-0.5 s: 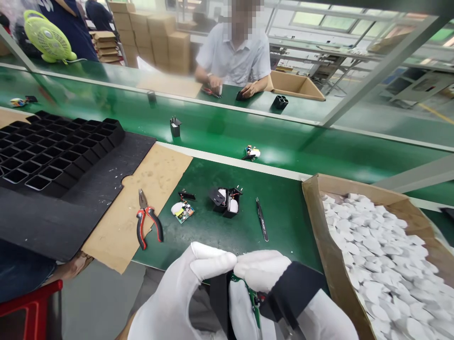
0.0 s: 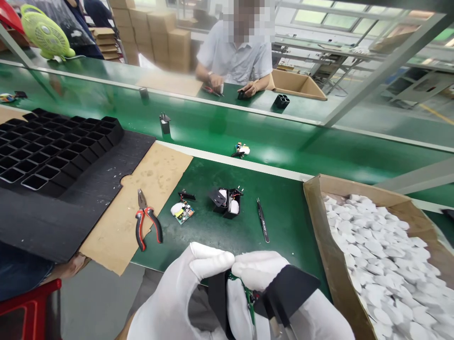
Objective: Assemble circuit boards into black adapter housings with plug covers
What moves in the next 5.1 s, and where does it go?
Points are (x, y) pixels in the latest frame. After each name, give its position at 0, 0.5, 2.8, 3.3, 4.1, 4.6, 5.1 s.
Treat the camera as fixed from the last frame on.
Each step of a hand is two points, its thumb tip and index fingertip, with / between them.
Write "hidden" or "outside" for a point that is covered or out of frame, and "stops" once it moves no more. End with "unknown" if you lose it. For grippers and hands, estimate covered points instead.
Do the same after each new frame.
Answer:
black adapter housing: (220, 302) (216, 295) (211, 288) (209, 286) (217, 300) (215, 298) (214, 293)
circuit board with wired plug cover: (252, 302) (247, 296) hidden (234, 284) (249, 304) (243, 301) (234, 290)
left hand: (230, 301)/(231, 262) (227, 301)/(226, 260) (224, 309)/(223, 253) (221, 302)/(220, 256) (222, 312)/(224, 256) (223, 316)/(222, 256) (232, 318)/(225, 257)

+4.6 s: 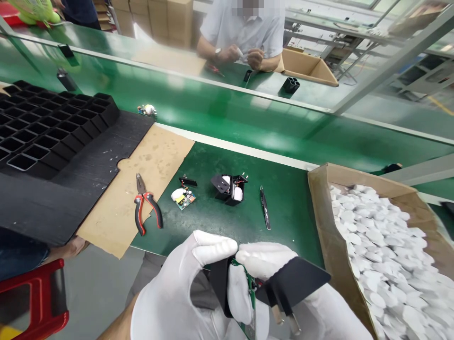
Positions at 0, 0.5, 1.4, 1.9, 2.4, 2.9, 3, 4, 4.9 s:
black adapter housing: (221, 285) (220, 280) (229, 263) (235, 253) (280, 251) (271, 242) (258, 242) (253, 245) (248, 246)
circuit board with wired plug cover: (254, 291) (245, 280) (241, 243) (245, 233) (274, 219) (299, 225) (275, 222) (261, 238) (254, 232)
left hand: (228, 301)/(230, 244) (237, 303)/(234, 245) (241, 280)/(242, 238) (245, 265)/(237, 227) (223, 244)/(221, 220) (218, 239)/(220, 223) (218, 237)/(219, 223) (250, 252)/(255, 227) (248, 250)/(252, 226)
right hand: (231, 303)/(250, 302) (227, 314)/(230, 267) (238, 283)/(237, 259) (243, 267)/(246, 241) (272, 250)/(268, 234) (275, 250)/(281, 235) (269, 250)/(271, 236) (255, 240)/(257, 238) (260, 246)/(257, 235)

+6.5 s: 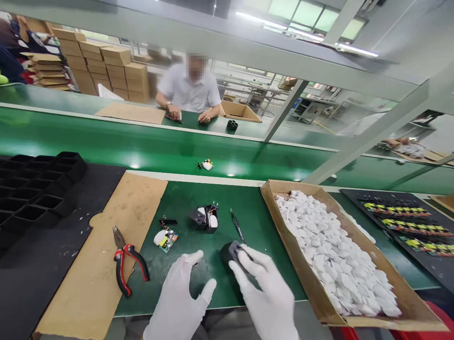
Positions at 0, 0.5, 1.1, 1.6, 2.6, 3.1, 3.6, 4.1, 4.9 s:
black adapter housing: (231, 255) (223, 258) (231, 260) (226, 260) (189, 155) (120, 161) stops
circuit board with wired plug cover: (236, 249) (227, 252) hidden hidden hidden hidden hidden hidden hidden
black adapter housing: hidden hidden hidden hidden hidden hidden hidden (52, 206) (186, 281)
circuit board with wired plug cover: (166, 237) (166, 237) (166, 237) (166, 237) (166, 237) (166, 237) (166, 237) (168, 230) (224, 267)
left hand: (205, 276)/(201, 253) (198, 271)/(197, 252) (202, 275)/(200, 255) (232, 274)/(223, 239) (195, 153)/(192, 151) (101, 181)/(97, 175) (58, 214)/(55, 214) (57, 217)/(67, 218) (180, 312)/(183, 251)
right hand: (241, 258)/(238, 251) (228, 260)/(228, 254) (220, 277)/(229, 256) unknown

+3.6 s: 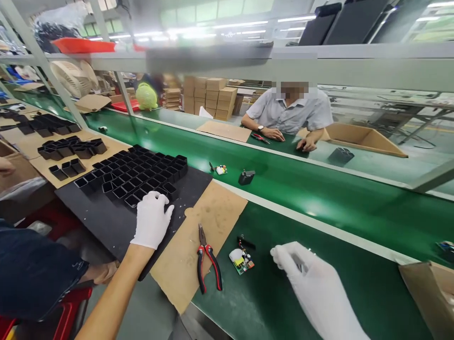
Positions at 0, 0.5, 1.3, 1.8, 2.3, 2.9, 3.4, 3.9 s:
black adapter housing: hidden (168, 198) outside outside outside outside outside outside
circuit board with wired plug cover: (241, 259) (240, 261) outside outside outside outside outside outside
left hand: (168, 204)/(166, 203) (168, 206)/(172, 210) outside/(274, 304) outside outside outside outside outside
right hand: (271, 247)/(275, 264) (235, 260)/(239, 248) outside/(322, 332) outside outside outside unknown

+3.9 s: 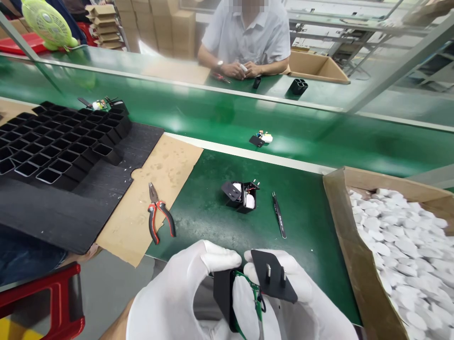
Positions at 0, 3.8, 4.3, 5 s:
black adapter housing: (224, 297) hidden (224, 284) (287, 336)
circuit board with wired plug cover: (252, 300) hidden (244, 283) hidden
right hand: (272, 278)/(259, 265) (197, 160)/(209, 155) (217, 303)/(233, 263) unknown

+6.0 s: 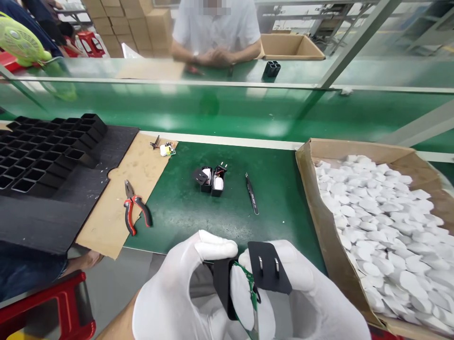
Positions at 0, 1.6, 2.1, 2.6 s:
circuit board with wired plug cover: (248, 291) hidden (230, 274) (226, 269)
left hand: (232, 308)/(236, 253) (228, 298)/(224, 246) (218, 250)/(239, 277) (226, 291)/(221, 243)

